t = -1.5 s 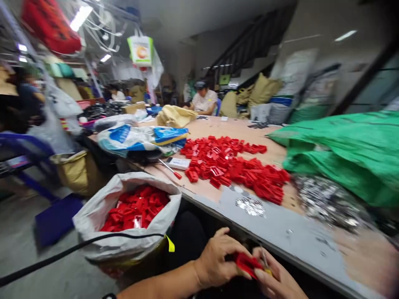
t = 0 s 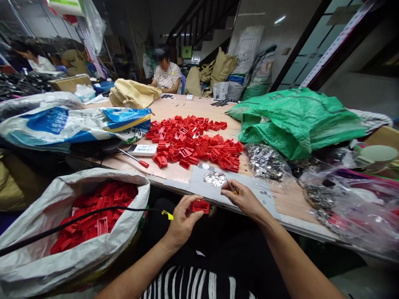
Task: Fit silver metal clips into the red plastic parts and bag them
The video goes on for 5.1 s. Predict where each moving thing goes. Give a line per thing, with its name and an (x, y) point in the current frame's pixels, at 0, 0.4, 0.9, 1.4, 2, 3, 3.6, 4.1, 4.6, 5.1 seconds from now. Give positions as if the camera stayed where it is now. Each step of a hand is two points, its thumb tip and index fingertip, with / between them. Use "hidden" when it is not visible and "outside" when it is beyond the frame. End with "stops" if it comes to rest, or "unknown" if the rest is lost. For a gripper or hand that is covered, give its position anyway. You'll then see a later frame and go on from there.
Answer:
red plastic part: (200, 207) (205, 209) (206, 207) (202, 191) (203, 189) (204, 199) (203, 205) (188, 204) (109, 185) hidden
small yellow-handled screwdriver: (231, 187) (222, 205) (227, 205) (215, 194) (211, 195) (221, 204) hidden hidden hidden hidden
left hand: (203, 210)/(203, 198) (208, 215)/(208, 198) (210, 212)/(206, 198) (207, 197)/(206, 186) (207, 195)/(210, 181) (211, 199)/(207, 192) (198, 197)/(202, 197) (183, 197)/(181, 201) unknown
right hand: (222, 189)/(224, 190) (212, 210)/(216, 209) (217, 205)/(218, 208) (216, 196)/(211, 193) (216, 195)/(209, 195) (222, 204)/(215, 194) (212, 208)/(203, 196) (195, 197)/(189, 202) (140, 188)/(132, 177) (190, 171)/(186, 166)

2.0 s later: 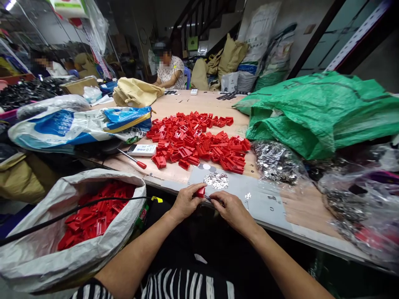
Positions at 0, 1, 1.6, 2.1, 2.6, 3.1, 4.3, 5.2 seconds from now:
red plastic part: (200, 192) (197, 205) (195, 213) (179, 211) (95, 190) hidden hidden hidden
red plastic part: hidden hidden hidden hidden hidden (185, 164) (201, 223) (198, 211)
small yellow-handled screwdriver: (209, 199) (218, 211) hidden hidden hidden hidden hidden (217, 210)
left hand: (204, 198)/(208, 184) (205, 205)/(201, 197) (190, 203)/(194, 203) (173, 203)/(172, 207) unknown
right hand: (214, 200)/(208, 199) (218, 211)/(211, 200) (204, 217)/(196, 202) (185, 204)/(181, 209) (127, 193)/(119, 181) (188, 172)/(184, 167) (252, 198)/(253, 200) (213, 211)/(210, 211)

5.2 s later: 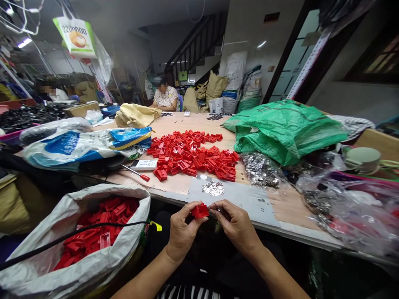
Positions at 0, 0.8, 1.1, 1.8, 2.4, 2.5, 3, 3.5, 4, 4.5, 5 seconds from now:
red plastic part: (200, 212) (202, 220) (206, 224) (213, 243) (205, 229) (202, 224) (199, 220) (197, 214) (204, 208) stops
small yellow-handled screwdriver: (216, 208) (223, 213) (223, 219) (226, 234) (224, 220) (234, 203) (233, 197) (232, 192) (215, 211) hidden hidden
left hand: (206, 218)/(201, 203) (206, 226)/(204, 210) (209, 229)/(209, 213) (221, 252)/(221, 234) (208, 235)/(205, 221) (205, 228)/(201, 216) (202, 222)/(198, 213) (198, 213)/(195, 202) (206, 209)/(203, 195) (209, 213)/(207, 198) (208, 210)/(206, 197)
right hand: (212, 209)/(211, 211) (213, 214)/(215, 217) (212, 219)/(217, 222) (220, 241)/(220, 239) (220, 223)/(220, 223) (222, 204)/(224, 208) (217, 194)/(219, 195) (224, 194)/(224, 195) (213, 213)/(213, 216) (214, 218)/(216, 216) (213, 215)/(212, 219)

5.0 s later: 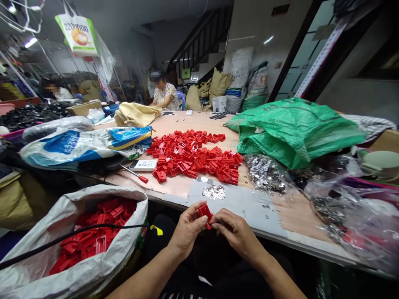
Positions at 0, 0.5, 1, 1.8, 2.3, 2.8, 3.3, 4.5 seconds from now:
red plastic part: (206, 215) (207, 216) (195, 203) (196, 202) (196, 203) (192, 212) (195, 225) hidden
small yellow-handled screwdriver: hidden hidden (214, 208) (204, 208) (208, 212) (212, 217) hidden (152, 224)
left hand: (207, 217)/(206, 201) (209, 219)/(206, 204) (202, 210)/(197, 198) (200, 208)/(202, 195) (201, 210)/(203, 198) (198, 211)/(196, 207) (190, 215)/(196, 215) (151, 232)/(166, 231)
right hand: (213, 222)/(211, 227) (213, 224)/(215, 225) (214, 209)/(208, 205) (208, 208)/(203, 209) (206, 209)/(202, 210) (213, 219)/(206, 207) (205, 229)/(195, 217) (147, 233)/(144, 224)

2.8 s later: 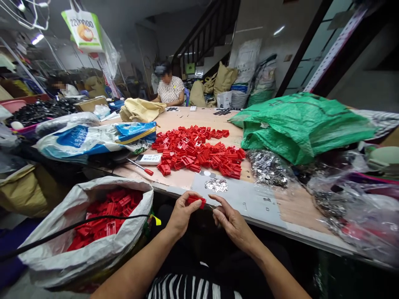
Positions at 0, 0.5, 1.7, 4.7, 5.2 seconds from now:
red plastic part: (196, 202) (198, 212) hidden hidden hidden
small yellow-handled screwdriver: (214, 207) hidden (159, 211) hidden hidden
left hand: (201, 201)/(200, 197) (194, 204)/(199, 204) (157, 220)/(170, 220) (190, 225)/(194, 221) (207, 186)/(208, 182)
right hand: (215, 209)/(209, 198) (208, 216)/(198, 206) (154, 218)/(151, 211) unknown

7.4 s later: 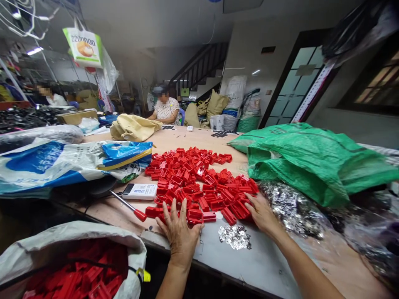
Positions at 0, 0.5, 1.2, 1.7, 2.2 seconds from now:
left hand: (198, 223)/(185, 199) (200, 226)/(189, 202) (199, 219)/(190, 203) (219, 233)/(224, 225) (228, 249)/(232, 235)
right hand: (247, 202)/(243, 193) (217, 184)/(214, 178) (225, 209)/(227, 195) (221, 210)/(223, 193) (221, 216)/(220, 199)

